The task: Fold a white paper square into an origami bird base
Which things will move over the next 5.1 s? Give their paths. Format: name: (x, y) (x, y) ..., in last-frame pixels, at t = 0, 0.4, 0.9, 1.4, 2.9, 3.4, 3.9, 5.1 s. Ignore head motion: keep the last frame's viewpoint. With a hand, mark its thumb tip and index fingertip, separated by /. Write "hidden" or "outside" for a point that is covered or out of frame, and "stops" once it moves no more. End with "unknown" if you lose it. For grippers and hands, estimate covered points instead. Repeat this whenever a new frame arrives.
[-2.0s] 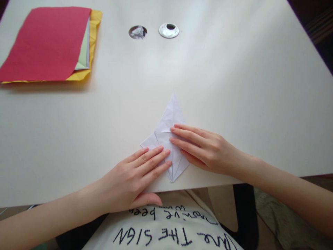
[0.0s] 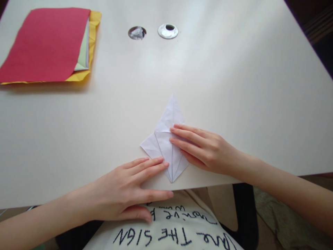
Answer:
left hand: (152, 218)/(172, 193) (166, 206)/(171, 159) (159, 181)/(165, 139) (160, 184)/(169, 145) (159, 169)/(169, 131) (160, 168)/(169, 130) (163, 179)/(168, 140) (173, 214)/(172, 162)
right hand: (183, 150)/(172, 142) (183, 151)/(173, 142) (183, 151)/(172, 141) (185, 144)/(170, 136) (184, 137)/(171, 123) (185, 141)/(170, 134) stops

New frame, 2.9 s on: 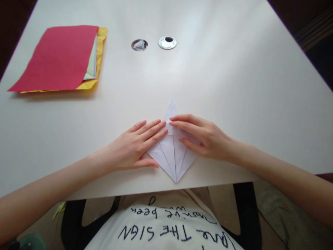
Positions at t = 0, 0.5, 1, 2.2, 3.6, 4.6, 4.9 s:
left hand: (160, 167)/(168, 132) (160, 167)/(169, 131) (163, 176)/(168, 140) (173, 210)/(171, 161) (170, 215)/(174, 174) (166, 210)/(174, 182) (163, 212)/(175, 186)
right hand: (182, 137)/(170, 125) (183, 141)/(169, 135) stops

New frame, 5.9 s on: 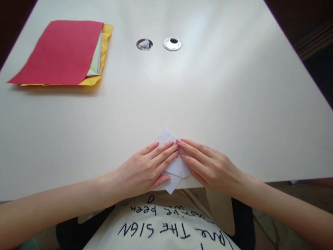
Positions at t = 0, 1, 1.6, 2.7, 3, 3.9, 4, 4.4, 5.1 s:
white folded origami paper: (174, 160) (169, 159) (169, 159) (171, 159) (173, 160) (177, 138) (176, 127) (177, 118) (164, 121)
left hand: (170, 178)/(180, 152) (139, 175)/(150, 157) (125, 168)/(138, 155) (132, 183)/(146, 163) (133, 182)/(145, 163) (156, 146)/(154, 128) (161, 145)/(152, 119) (164, 122)/(173, 107) (157, 143)/(163, 123)
right hand: (189, 163)/(181, 156) (189, 163)/(183, 158) (189, 163)/(183, 159) (194, 165)/(182, 156) (217, 178)/(208, 161) (217, 108)/(215, 101) (201, 90)/(199, 87) (184, 98)/(184, 71) (172, 143)/(162, 112)

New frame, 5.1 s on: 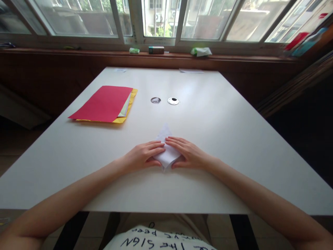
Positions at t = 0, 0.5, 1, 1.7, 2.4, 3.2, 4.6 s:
white folded origami paper: (167, 149) (165, 149) (165, 145) (169, 143) (169, 143) (171, 141) (173, 143)
left hand: (161, 165)/(166, 151) (157, 155)/(161, 153) (163, 165)/(168, 164) (175, 163)/(177, 147) (177, 162)/(178, 145) (167, 149)/(172, 141) (171, 163)/(176, 152)
right hand: (173, 168)/(165, 143) (173, 164)/(168, 147) (176, 150)/(170, 149) (178, 149)/(179, 153) (180, 146)/(180, 151) (180, 146)/(177, 134) (182, 152)/(179, 152)

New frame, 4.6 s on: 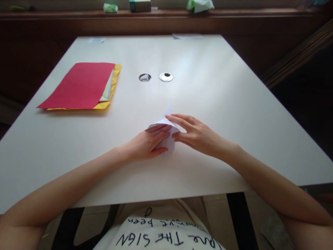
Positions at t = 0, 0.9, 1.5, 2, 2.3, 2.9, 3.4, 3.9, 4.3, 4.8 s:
white folded origami paper: (166, 128) (167, 130) (166, 132) (164, 136) stops
left hand: (166, 149)/(171, 137) (167, 153)/(172, 137) (167, 153)/(172, 135) (159, 167)/(170, 154) (159, 168)/(170, 155) (159, 171)/(170, 160) stops
right hand: (177, 137)/(174, 137) (176, 132)/(171, 131) (175, 136)/(169, 135) (174, 139)/(163, 134) (174, 138)/(164, 134) (173, 139)/(165, 133) (174, 139)/(164, 132) stops

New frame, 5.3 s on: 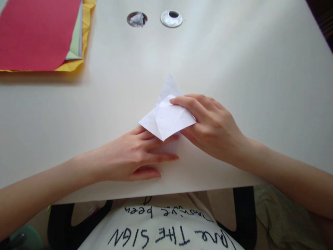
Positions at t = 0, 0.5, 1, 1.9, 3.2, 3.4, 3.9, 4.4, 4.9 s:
left hand: (159, 170)/(178, 158) (159, 175)/(178, 141) (158, 173)/(174, 156) (160, 172)/(177, 147) (169, 161)/(177, 134) (169, 162)/(178, 134) (170, 164)/(178, 136) (168, 170)/(180, 150) (173, 180)/(178, 160)
right hand: (183, 120)/(168, 109) (182, 121)/(168, 111) (182, 120)/(168, 111) (182, 120)/(172, 115) (228, 104)/(223, 117) (216, 112)/(207, 120) (199, 133)/(183, 128) stops

